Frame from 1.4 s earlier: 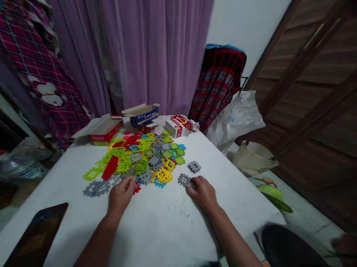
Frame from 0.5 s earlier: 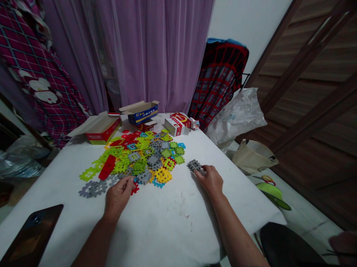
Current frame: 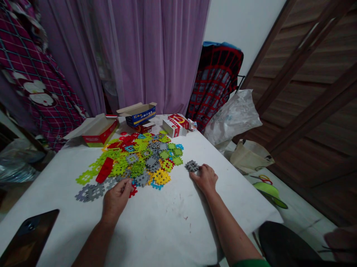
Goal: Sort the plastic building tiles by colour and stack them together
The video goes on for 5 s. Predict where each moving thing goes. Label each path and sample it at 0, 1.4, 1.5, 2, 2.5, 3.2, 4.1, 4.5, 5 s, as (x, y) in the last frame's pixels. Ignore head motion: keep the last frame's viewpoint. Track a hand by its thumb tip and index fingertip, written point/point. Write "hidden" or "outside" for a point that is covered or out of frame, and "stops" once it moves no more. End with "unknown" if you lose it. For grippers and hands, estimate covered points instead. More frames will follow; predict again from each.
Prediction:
grey square tile: (192, 165) (192, 147) stops
grey square tile: hidden (163, 146) (163, 146) (163, 146) (163, 146) (165, 147) (178, 163) (180, 163) (185, 162)
left hand: (131, 181)/(132, 181) (125, 177)/(129, 178) (125, 178)/(129, 179) (149, 184)/(146, 167) (146, 175)/(145, 164) (144, 173)/(144, 165) stops
right hand: (193, 172)/(198, 168) (184, 163)/(182, 162) (175, 166)/(174, 166) (153, 181)/(158, 162) (161, 162)/(162, 156) (167, 150)/(169, 144) (179, 166)/(182, 161) (183, 169)/(182, 159) (190, 168)/(188, 157)

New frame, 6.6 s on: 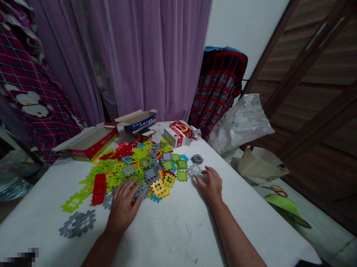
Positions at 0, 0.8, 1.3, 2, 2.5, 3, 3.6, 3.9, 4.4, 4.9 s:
grey square tile: (195, 170) (198, 159) stops
grey square tile: hidden hidden hidden (155, 150) (154, 152) (166, 162) (183, 182) stops
right hand: (197, 176)/(202, 174) (199, 163)/(203, 162) (199, 163)/(203, 162) (164, 173)/(162, 169) (154, 158)/(159, 148) (169, 165)/(169, 157) (195, 182)/(188, 176) (188, 190)/(189, 179) (189, 189)/(188, 184) (186, 188)/(183, 177)

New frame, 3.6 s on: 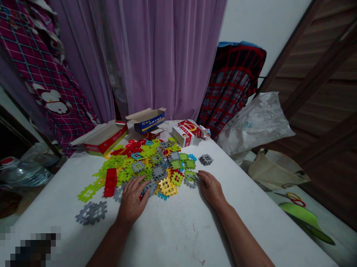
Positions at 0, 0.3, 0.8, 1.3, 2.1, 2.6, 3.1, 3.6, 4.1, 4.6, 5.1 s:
grey square tile: (191, 180) (191, 182) (189, 183) (189, 181) (192, 177) (208, 158) stops
grey square tile: hidden hidden hidden hidden hidden hidden hidden hidden (157, 157) (157, 159) (169, 158)
right hand: (203, 181)/(196, 175) (196, 189)/(197, 179) (197, 188)/(195, 183) (193, 187)/(191, 176) (196, 183)/(198, 179) (210, 162)/(213, 162) (209, 161)/(212, 162) (209, 161)/(212, 161) (172, 173)/(169, 167) (157, 163)/(160, 152) (175, 162)/(169, 156)

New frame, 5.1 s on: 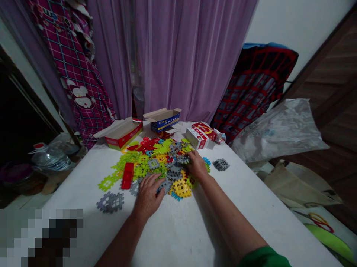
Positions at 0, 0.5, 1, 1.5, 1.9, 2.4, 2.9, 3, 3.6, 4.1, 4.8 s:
grey square tile: (184, 159) (191, 168) (189, 169) (204, 178) (216, 183) (217, 184) (217, 182) (217, 183) (221, 178) (222, 163) (222, 162)
right hand: (188, 163)/(183, 156) (197, 169)/(197, 167) (190, 174)/(192, 164) (206, 184)/(205, 174) (223, 190)/(218, 177) (218, 190)/(225, 188) (220, 190)/(224, 186) (221, 190)/(225, 188) (227, 182)/(230, 182) (225, 165)/(228, 166) (227, 166)/(229, 167)

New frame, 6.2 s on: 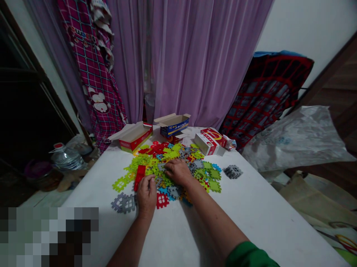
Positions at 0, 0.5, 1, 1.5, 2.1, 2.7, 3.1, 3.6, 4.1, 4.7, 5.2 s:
grey square tile: (164, 168) (216, 182) (224, 190) (237, 191) (238, 189) (238, 168) (237, 168) (240, 164) stops
left hand: (152, 179)/(154, 177) (157, 180)/(158, 176) stops
right hand: (166, 171)/(163, 168) (221, 180)/(220, 180) (221, 196)/(229, 196) (237, 197)/(243, 192) (240, 196)/(244, 196) (239, 172)/(243, 173) (237, 172)/(241, 173) (236, 185)/(232, 183) (230, 178)/(227, 178) (234, 175)/(231, 172) (197, 168)/(195, 164)

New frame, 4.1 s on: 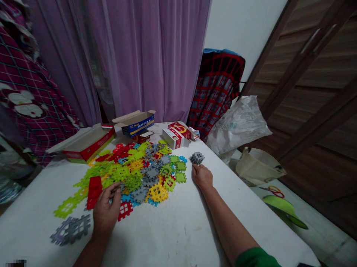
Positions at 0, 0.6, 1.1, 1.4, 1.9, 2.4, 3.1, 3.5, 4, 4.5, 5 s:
grey open-frame tile: hidden hidden (162, 164) (160, 165) (164, 161) (189, 176) (194, 178) (194, 177) (194, 176) (192, 173) (203, 172)
lime green square tile: (181, 177) (181, 177) (181, 177) (181, 177) (181, 177) (181, 177) (189, 184) (191, 183) stops
right hand: (194, 168)/(193, 168) (197, 164)/(196, 162) (163, 166)/(161, 162) (159, 169)/(158, 167) (163, 162)/(161, 161) (198, 170)/(196, 167) (198, 182)/(203, 174) (199, 181)/(200, 180) (197, 180)/(199, 176) (195, 179)/(197, 172) (205, 177)/(212, 172)

